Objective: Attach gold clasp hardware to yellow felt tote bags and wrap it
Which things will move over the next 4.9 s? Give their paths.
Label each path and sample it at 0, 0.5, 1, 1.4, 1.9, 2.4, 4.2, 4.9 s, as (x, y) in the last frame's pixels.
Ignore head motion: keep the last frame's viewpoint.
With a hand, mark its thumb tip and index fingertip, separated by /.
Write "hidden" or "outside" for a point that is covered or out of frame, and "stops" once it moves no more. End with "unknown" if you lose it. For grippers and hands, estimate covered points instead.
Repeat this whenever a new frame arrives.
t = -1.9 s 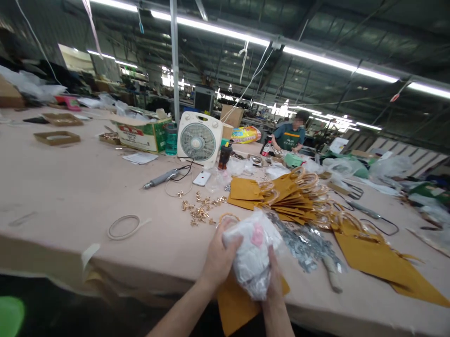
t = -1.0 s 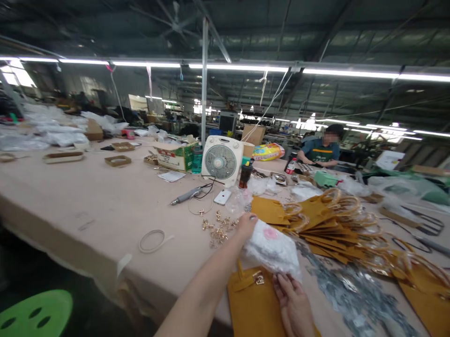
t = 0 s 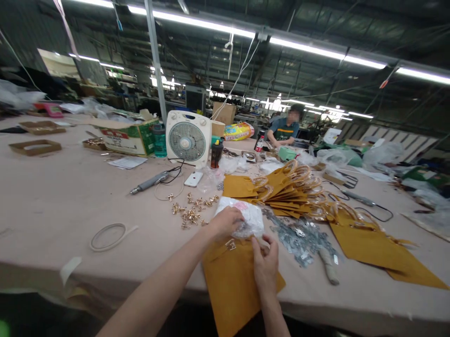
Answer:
left hand: (242, 226)/(245, 224) (254, 231)/(255, 229) (255, 224)/(254, 228) (252, 225)/(253, 231) (245, 224)/(250, 217) (246, 221)/(247, 217) (241, 230)/(241, 222) (237, 231)/(236, 233)
right hand: (255, 239)/(263, 237) (267, 238)/(269, 237) (273, 241)/(274, 239) (257, 229)/(252, 228) (257, 227)/(255, 233) (240, 225)/(239, 233) (241, 235)/(240, 233) (239, 229)/(238, 238)

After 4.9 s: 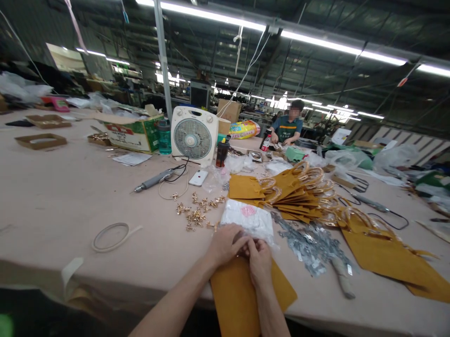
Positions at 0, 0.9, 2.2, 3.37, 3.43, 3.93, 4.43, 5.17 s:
clear plastic bag with pink logo: (248, 220) (253, 221) stops
left hand: (246, 236)/(245, 239) (250, 222)/(251, 227) (266, 232)/(271, 225) (266, 220)/(266, 228) (265, 219)/(265, 226) (274, 229)/(273, 234) (260, 234)/(263, 235) (260, 221)/(258, 216)
right hand: (248, 234)/(246, 244) (253, 236)/(254, 246) (270, 237)/(277, 231) (270, 238)/(265, 246) (270, 238)/(265, 247) (269, 236)/(264, 246) (267, 235)/(264, 248) (260, 242)/(259, 255)

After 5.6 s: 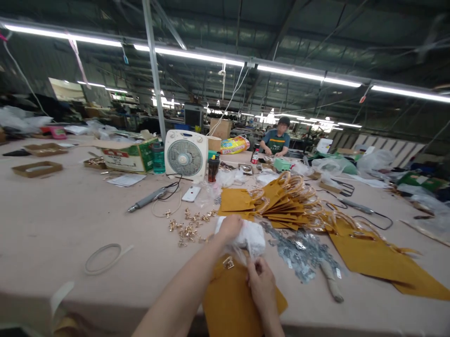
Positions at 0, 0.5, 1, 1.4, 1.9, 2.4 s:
clear plastic bag with pink logo: (244, 235) (247, 237) (242, 237) (243, 238) (245, 252) (249, 250)
left hand: (245, 225)/(240, 225) (249, 233)/(245, 239) (244, 219)/(239, 217) (247, 214)/(243, 214) (252, 226)/(252, 230) (246, 222)/(252, 224)
right hand: (249, 257)/(252, 268) (232, 260)/(235, 245) (229, 269)/(222, 273) (233, 267)/(227, 266) (257, 254)/(270, 248) (271, 266)/(271, 263)

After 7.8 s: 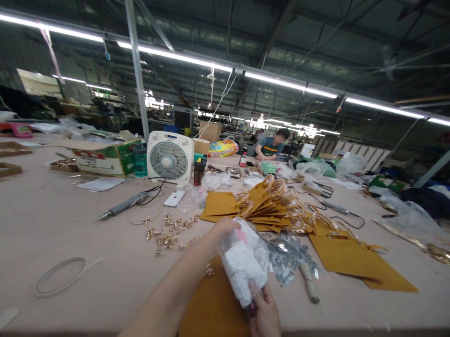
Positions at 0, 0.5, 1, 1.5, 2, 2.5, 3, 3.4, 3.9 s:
clear plastic bag with pink logo: (245, 255) (239, 252) (230, 253) (240, 245) (235, 244) stops
stack of white tissues: (243, 270) (207, 273) (134, 281) (105, 279) (67, 292) (66, 290) (71, 285) (32, 283) (60, 277)
left hand: (236, 221)/(233, 225) (228, 228)/(225, 222) (167, 247)/(180, 236) (127, 259)/(128, 251) (129, 266)/(131, 253) (133, 270)/(130, 250) (120, 263)/(111, 253) (137, 253)/(141, 239) (159, 264)/(164, 233)

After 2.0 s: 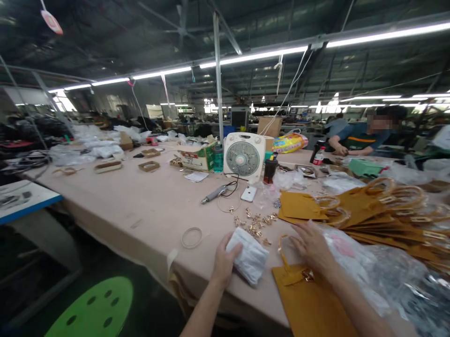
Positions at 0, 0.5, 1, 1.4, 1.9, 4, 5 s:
stack of white tissues: (247, 256) (249, 255) (239, 248) (232, 242) (238, 245) stops
single white tissue sheet: hidden hidden (260, 239) (266, 240) (270, 245) (281, 220) (235, 196)
left hand: (241, 244)/(236, 233) (244, 248)/(236, 231) (233, 239)/(223, 229) (245, 235)/(245, 224) (267, 251)/(262, 224) (265, 206)/(269, 204) (226, 201)/(227, 210)
right hand: (295, 237)/(293, 226) (301, 244)/(294, 241) (265, 236)/(262, 244) (272, 238)/(267, 239) (275, 237)/(270, 238) (288, 238)/(289, 229) (269, 237)/(274, 226)

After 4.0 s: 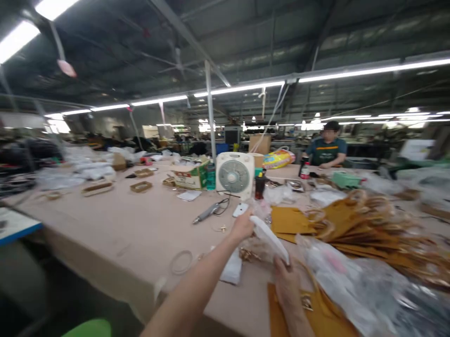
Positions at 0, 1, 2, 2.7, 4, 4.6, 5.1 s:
single white tissue sheet: (269, 238) (225, 215) (220, 240) (255, 262) (190, 273) (207, 248) (204, 253)
thin roll of tape: (181, 262) (181, 262) (181, 262) (181, 262) hidden hidden (194, 235)
left hand: (254, 224)/(258, 221) (216, 220)/(217, 230) (213, 249)/(216, 256) (244, 275)/(251, 265) (201, 260)/(200, 257) (214, 239)/(212, 236) (205, 245)/(204, 235)
right hand: (276, 255)/(279, 246) (260, 256)/(265, 244) (264, 224)/(264, 223) (255, 276)/(255, 268) (244, 294)/(241, 289) (245, 293)/(242, 293) (245, 288)/(243, 276)

